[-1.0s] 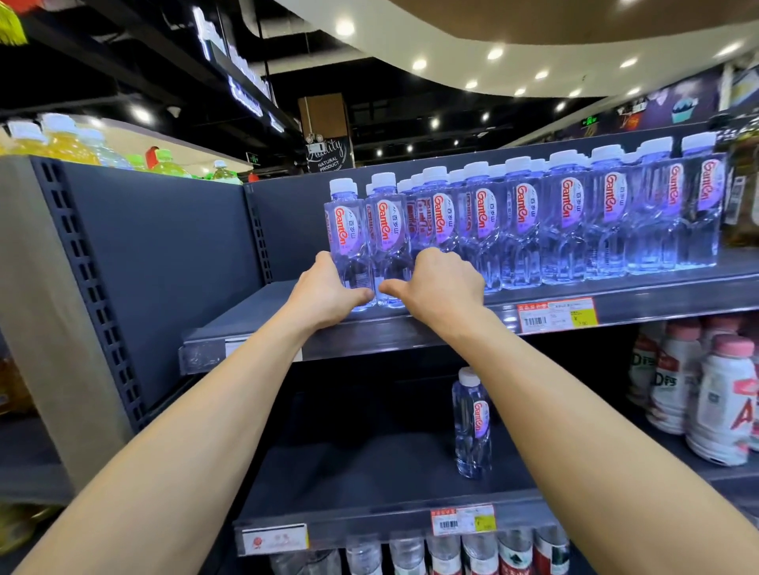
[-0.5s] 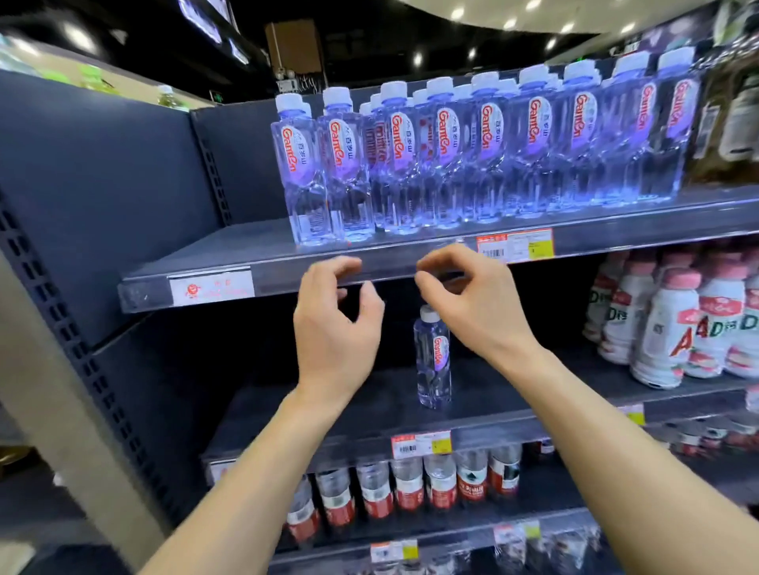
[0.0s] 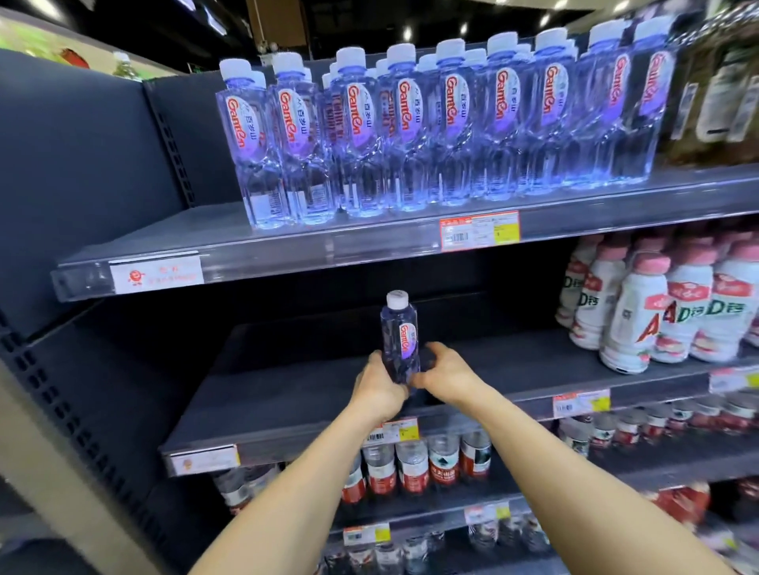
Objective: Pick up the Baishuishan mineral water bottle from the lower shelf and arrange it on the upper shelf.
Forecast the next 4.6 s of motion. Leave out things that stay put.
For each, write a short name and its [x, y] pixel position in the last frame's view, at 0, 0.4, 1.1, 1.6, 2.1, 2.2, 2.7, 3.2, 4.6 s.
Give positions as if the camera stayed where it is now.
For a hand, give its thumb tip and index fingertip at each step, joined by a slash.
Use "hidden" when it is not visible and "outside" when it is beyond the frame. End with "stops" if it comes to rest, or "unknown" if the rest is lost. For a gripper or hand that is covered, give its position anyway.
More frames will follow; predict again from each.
clear Ganten mineral water bottle with white cap: [401, 341] [401, 346] [466, 357] [563, 341] [755, 229] outside outside [705, 101] [656, 111]
left hand: [412, 385]/[394, 359] [384, 391]/[379, 374] [413, 417]/[404, 386] [478, 390]/[466, 361] [473, 385]/[477, 369] [578, 359]/[573, 339] [671, 242]/[638, 231] [597, 248]/[568, 217] [577, 273]/[567, 222]
right hand: [400, 383]/[419, 354] [392, 377]/[403, 352] [452, 390]/[463, 361] [545, 382]/[554, 351] [757, 268]/[739, 247] outside outside/[758, 78] [687, 122]/[683, 123] [643, 161]/[651, 150]

